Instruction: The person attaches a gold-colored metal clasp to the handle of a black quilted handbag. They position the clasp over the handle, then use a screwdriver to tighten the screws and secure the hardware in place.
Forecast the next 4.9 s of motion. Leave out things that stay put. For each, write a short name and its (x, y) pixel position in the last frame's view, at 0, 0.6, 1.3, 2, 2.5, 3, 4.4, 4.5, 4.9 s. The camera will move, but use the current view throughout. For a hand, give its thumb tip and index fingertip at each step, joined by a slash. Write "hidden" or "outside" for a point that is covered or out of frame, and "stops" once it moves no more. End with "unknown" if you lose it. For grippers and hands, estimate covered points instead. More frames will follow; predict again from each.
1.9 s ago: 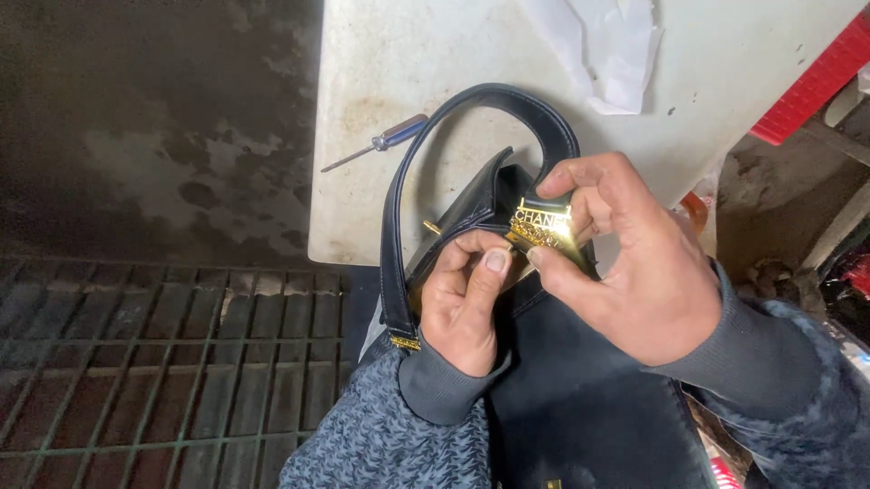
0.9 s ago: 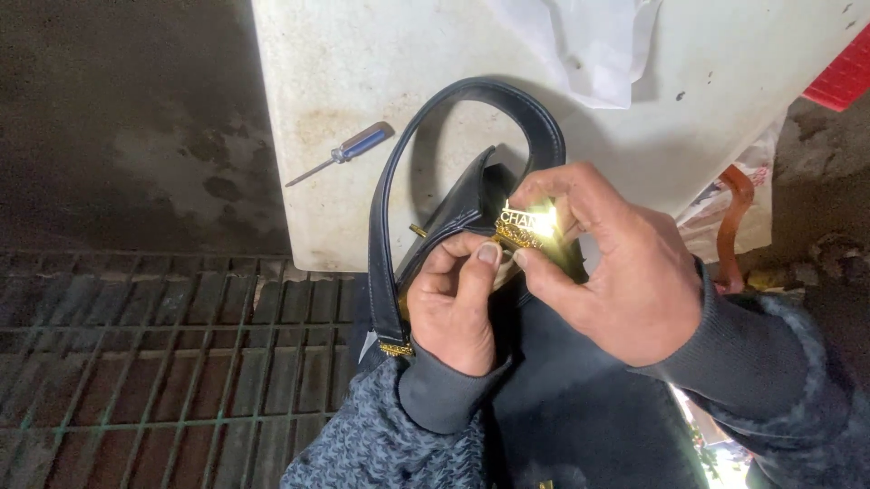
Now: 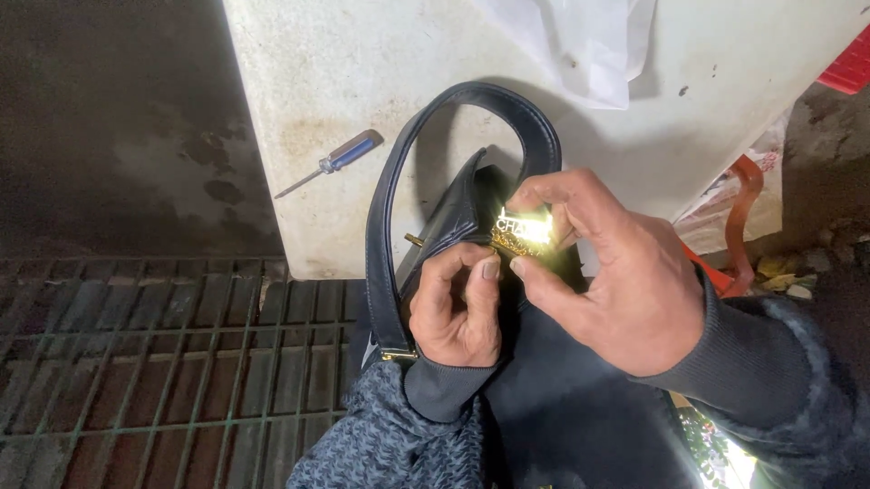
right hand: (522, 263)/(527, 209) (525, 262)/(522, 205) (525, 257)/(503, 206) (528, 246)/(508, 203) (530, 248)/(512, 205) (528, 247)/(515, 229) (528, 241)/(518, 232) stops

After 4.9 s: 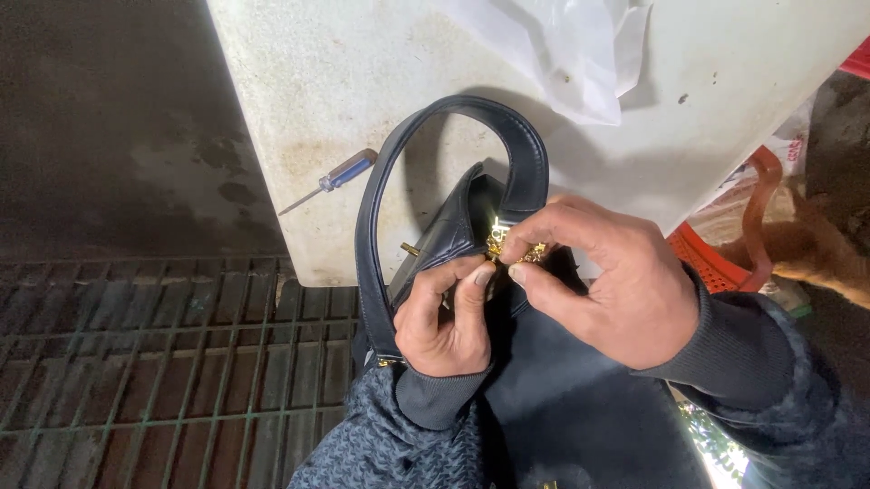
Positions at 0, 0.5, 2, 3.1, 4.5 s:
blue-handled screwdriver: (328, 182) (328, 182) (340, 164) (440, 338) (460, 316)
left hand: (480, 271)/(479, 265) (481, 271)/(479, 265) (334, 177)/(321, 157) (442, 362)/(427, 335) (458, 343)/(447, 321)
right hand: (521, 262)/(510, 254) (522, 262)/(511, 254) (524, 256)/(517, 243) (528, 254)/(500, 222) (527, 253)/(499, 223)

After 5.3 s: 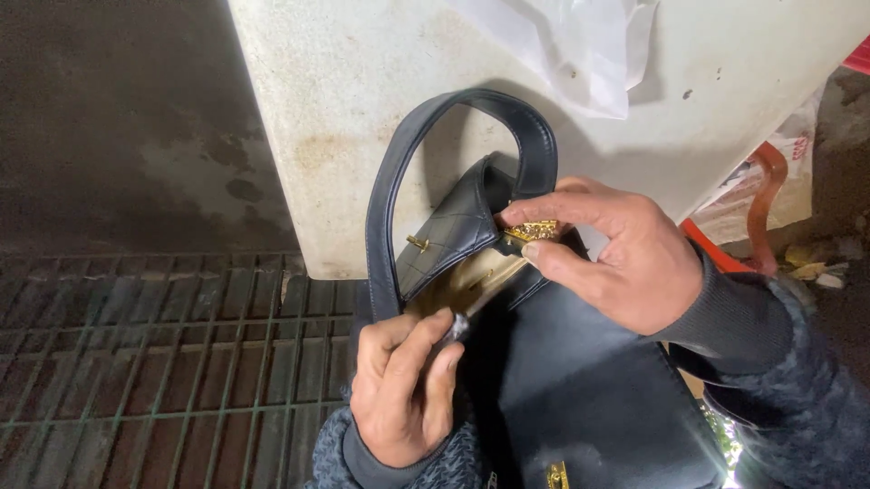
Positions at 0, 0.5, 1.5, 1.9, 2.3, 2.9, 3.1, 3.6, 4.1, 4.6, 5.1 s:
blue-handled screwdriver: (459, 323) (463, 316) (468, 303) (474, 297) (466, 304) (468, 298) (462, 303) (466, 297) (458, 305) (472, 297) (462, 305)
left hand: (453, 349)/(437, 313) (460, 350)/(449, 309) (464, 334)/(455, 298) (470, 332)/(469, 297) (474, 332)/(453, 302) (467, 316)/(467, 303) (480, 325)/(457, 292) (471, 318)/(465, 302) (478, 322)/(457, 286) (475, 321)/(460, 297) (471, 318)/(469, 298)

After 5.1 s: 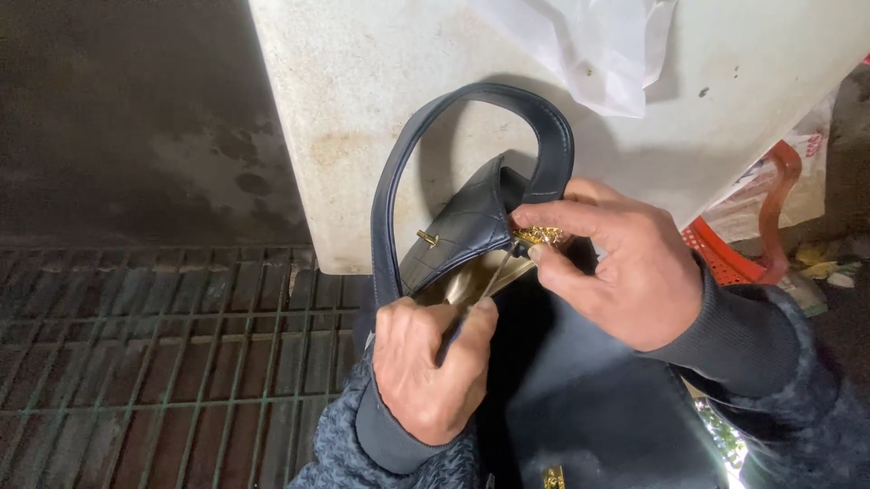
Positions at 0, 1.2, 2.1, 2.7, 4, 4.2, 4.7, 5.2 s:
blue-handled screwdriver: (474, 304) (491, 298) (473, 293) (468, 351) (450, 279) (450, 274) (447, 279) hidden
gold metal Chanel clasp: (540, 235) (540, 237) (538, 226) (537, 225) (527, 233) stops
black quilted handbag: (519, 315) (520, 318) (519, 311) (519, 310) (505, 311) (504, 308) stops
left hand: (483, 317)/(481, 297) (488, 320)/(493, 306) (472, 315)/(468, 294) (482, 377)/(456, 347) (488, 251)/(481, 245) (487, 251)/(478, 249) (488, 250)/(483, 245) (491, 258)/(488, 245)
right hand: (539, 245)/(516, 214) (540, 248)/(518, 216) (541, 241)/(515, 212) (541, 238)/(515, 214) (531, 246)/(501, 219) (528, 244)/(497, 217) stops

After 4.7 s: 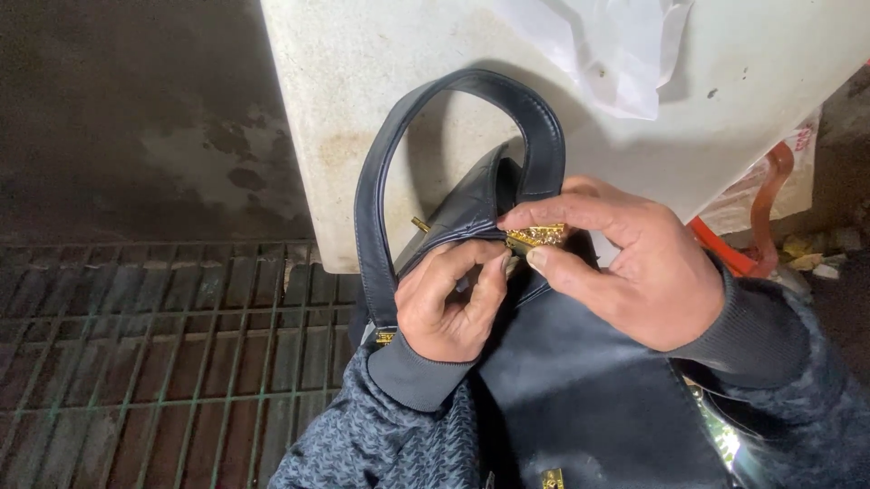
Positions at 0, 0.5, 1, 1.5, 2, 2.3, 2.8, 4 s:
gold metal Chanel clasp: (537, 236) (537, 234) (536, 229) (537, 226) (536, 226) (536, 227) (536, 230) (531, 219)
black quilted handbag: (517, 312) (517, 311) (518, 307) (519, 304) (519, 304) (519, 305) (520, 304) (518, 292)
left hand: (502, 256)/(497, 251) (505, 265)/(502, 252) (503, 262)/(503, 250) (509, 261)/(504, 249) (497, 251)/(492, 245) (499, 249)/(494, 243) (505, 248)/(498, 243) (495, 238)/(495, 232)
right hand: (540, 248)/(510, 223) (541, 247)/(511, 217) (541, 242)/(511, 212) (542, 238)/(512, 208) (541, 239)/(512, 209) (541, 240)/(511, 210) (541, 240)/(509, 212) (535, 231)/(504, 201)

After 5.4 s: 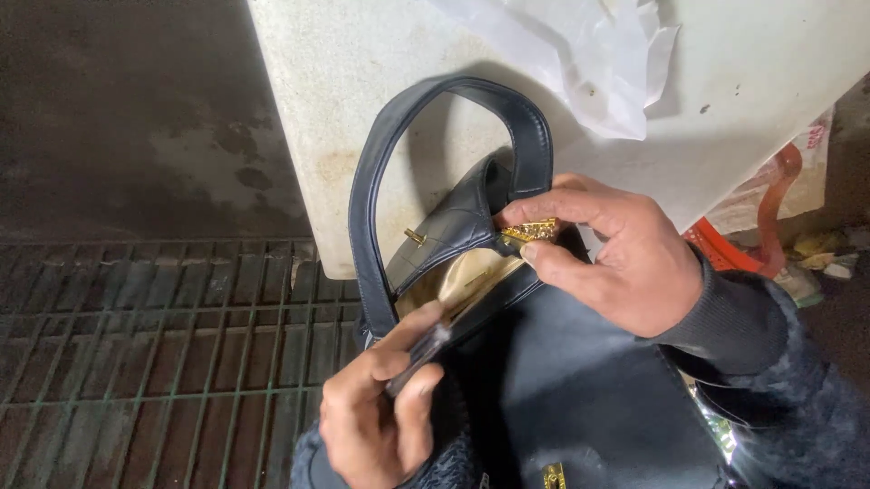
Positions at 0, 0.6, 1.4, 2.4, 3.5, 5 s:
blue-handled screwdriver: (438, 337) (437, 317) (437, 302) (461, 297) (472, 305) (475, 309)
left hand: (425, 375)/(405, 361) (425, 345)/(413, 322) (422, 331)/(410, 311) (465, 331)/(460, 309) (471, 335)/(467, 318) (483, 335)/(476, 318)

